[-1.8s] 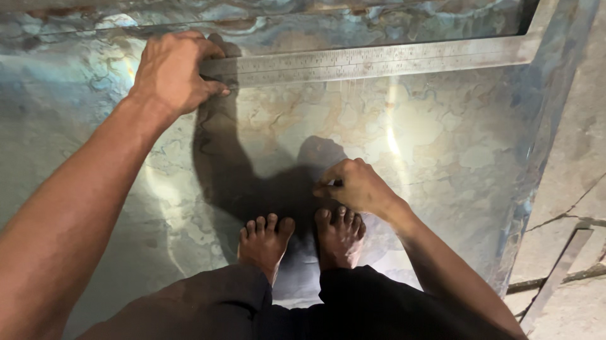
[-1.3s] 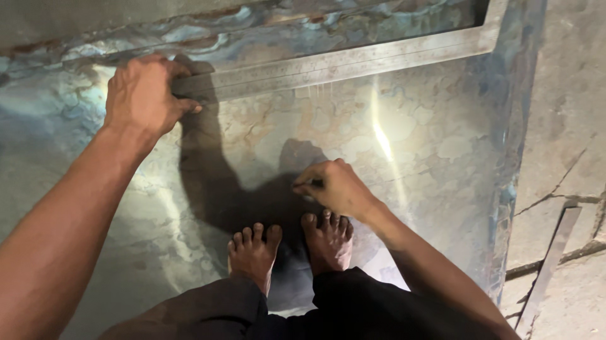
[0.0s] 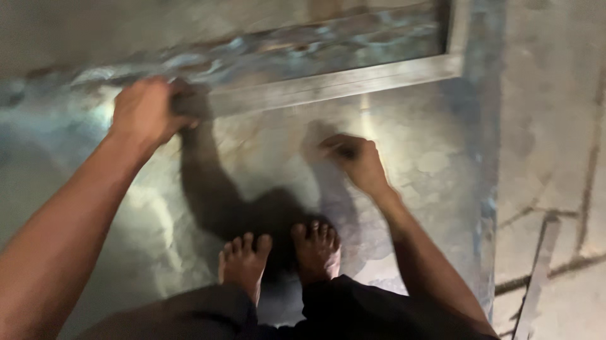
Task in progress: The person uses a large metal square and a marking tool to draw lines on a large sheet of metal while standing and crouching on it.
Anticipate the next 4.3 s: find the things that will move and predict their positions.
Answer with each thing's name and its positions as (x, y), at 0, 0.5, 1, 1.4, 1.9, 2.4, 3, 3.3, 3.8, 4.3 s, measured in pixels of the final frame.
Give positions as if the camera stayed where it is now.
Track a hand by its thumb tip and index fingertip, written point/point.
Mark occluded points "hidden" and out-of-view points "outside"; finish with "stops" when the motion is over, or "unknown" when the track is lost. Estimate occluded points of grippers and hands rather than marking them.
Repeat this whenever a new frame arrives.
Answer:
large L-shaped steel square: (322, 87) (321, 86) (319, 88) (286, 93) (267, 96) stops
small yellow marking tool: (343, 151) (323, 165) (374, 86) (383, 76) (356, 79) (334, 97) (307, 119) (307, 118) (305, 118) (307, 159)
left hand: (193, 127)/(187, 93) (193, 123)/(182, 96) (188, 122)/(173, 97) (142, 132)/(124, 107) (169, 125)/(154, 98) (169, 125)/(154, 99) (171, 123)/(157, 96) stops
right hand: (325, 153)/(324, 146) (308, 168)/(308, 161) (345, 114)/(365, 84) (354, 96)/(378, 63) (329, 97)/(349, 67) (324, 110)/(323, 90) (300, 115)/(298, 105) (304, 118)/(305, 122) (300, 116)/(298, 107) (295, 168)/(298, 164)

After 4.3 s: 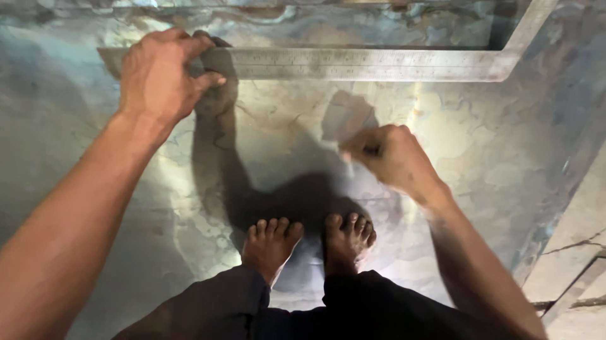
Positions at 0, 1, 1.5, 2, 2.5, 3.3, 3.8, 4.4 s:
large L-shaped steel square: (346, 64) (349, 64) (341, 44) (346, 55) (346, 53) (345, 57) (343, 51) (341, 54)
small yellow marking tool: (369, 150) (385, 138) (383, 156) (400, 109) (387, 108) (391, 100) stops
left hand: (224, 81)/(214, 45) (224, 82)/(208, 43) (214, 63)/(198, 20) (226, 71)/(212, 30) (231, 68)/(214, 25) (231, 70)/(215, 30) stops
right hand: (353, 158)/(356, 153) (364, 134)/(367, 124) (364, 155)/(366, 145) (387, 99)/(390, 90) (379, 96)/(378, 88) (377, 105)/(375, 99) (383, 97)/(385, 98) (384, 97)/(387, 104)

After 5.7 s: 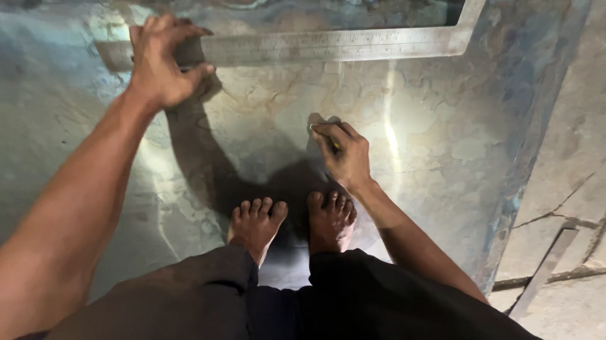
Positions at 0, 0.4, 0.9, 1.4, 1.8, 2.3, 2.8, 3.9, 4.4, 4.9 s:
small yellow marking tool: (330, 142) (332, 141) (332, 142) (362, 88) (363, 86) (364, 86) (353, 122) (342, 125) (348, 86) (347, 75)
left hand: (207, 71)/(200, 39) (205, 69)/(198, 39) (204, 65)/(201, 39) (207, 63)/(198, 27) (209, 61)/(194, 32) (209, 59)/(198, 30) (209, 63)/(184, 35) (209, 59)/(199, 23) stops
right hand: (316, 133)/(317, 126) (317, 132)/(317, 125) (317, 133)/(316, 128) (351, 76)/(350, 65) (353, 68)/(351, 63) (351, 76)/(347, 69) (351, 117)/(346, 120) (336, 114)/(332, 115) (335, 72)/(335, 65) (341, 65)/(338, 63)

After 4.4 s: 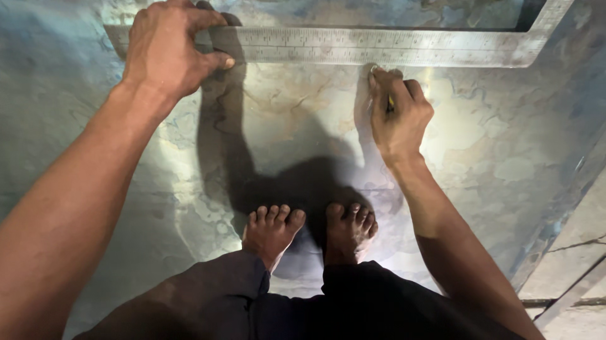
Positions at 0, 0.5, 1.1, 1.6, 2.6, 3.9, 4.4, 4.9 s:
small yellow marking tool: (389, 98) (390, 85) hidden hidden hidden (329, 165) (326, 168) (325, 169)
right hand: (376, 80)/(377, 72) (384, 73)/(381, 70) (384, 75)/(382, 73) (385, 76)/(383, 72) (309, 194)/(305, 184) (311, 168)/(311, 163) stops

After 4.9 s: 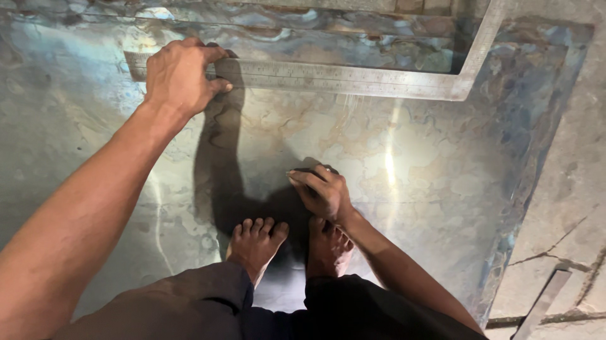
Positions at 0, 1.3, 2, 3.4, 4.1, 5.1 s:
large L-shaped steel square: (327, 78) (239, 69) (323, 71) (316, 76) (319, 78) (313, 77)
small yellow marking tool: (307, 179) (307, 178) (306, 180) (337, 144) hidden (337, 113)
left hand: (230, 89)/(225, 56) (127, 87)/(124, 58) (217, 84)/(220, 50) (218, 89)/(214, 59) (218, 90)/(219, 61) (218, 85)/(218, 55)
right hand: (294, 180)/(292, 174) (293, 177)/(295, 168) (292, 179)/(298, 169) (321, 133)/(322, 124) (333, 106)/(334, 108) (331, 103)/(330, 98)

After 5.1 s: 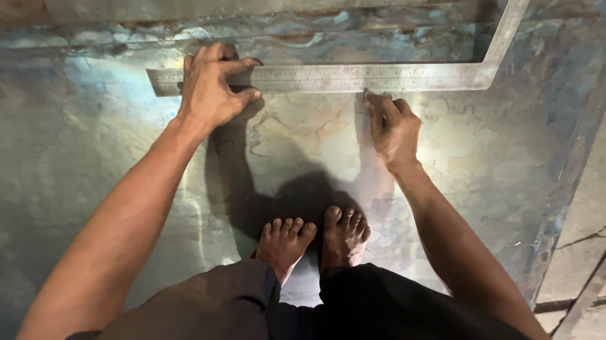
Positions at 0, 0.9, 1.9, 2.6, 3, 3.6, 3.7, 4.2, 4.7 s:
large L-shaped steel square: (352, 77) (243, 83) (241, 88) (240, 87) (211, 95) (196, 91) (199, 90) (204, 91) (197, 89)
small yellow marking tool: (379, 112) hidden hidden (243, 158) (131, 230) (207, 133) (205, 131) (209, 135) (188, 131)
left hand: (258, 95)/(256, 65) (108, 110)/(79, 89) (105, 112)/(77, 74) (62, 106)/(41, 75) (81, 110)/(58, 76) (73, 110)/(43, 78) (72, 111)/(42, 81) stops
right hand: (372, 102)/(371, 97) (296, 98)/(317, 66) (306, 96)/(325, 66) (245, 158)/(242, 135) (128, 230)/(125, 213) (197, 119)/(197, 112) (195, 117)/(196, 110) (195, 135)/(189, 130) (181, 113)/(176, 106)

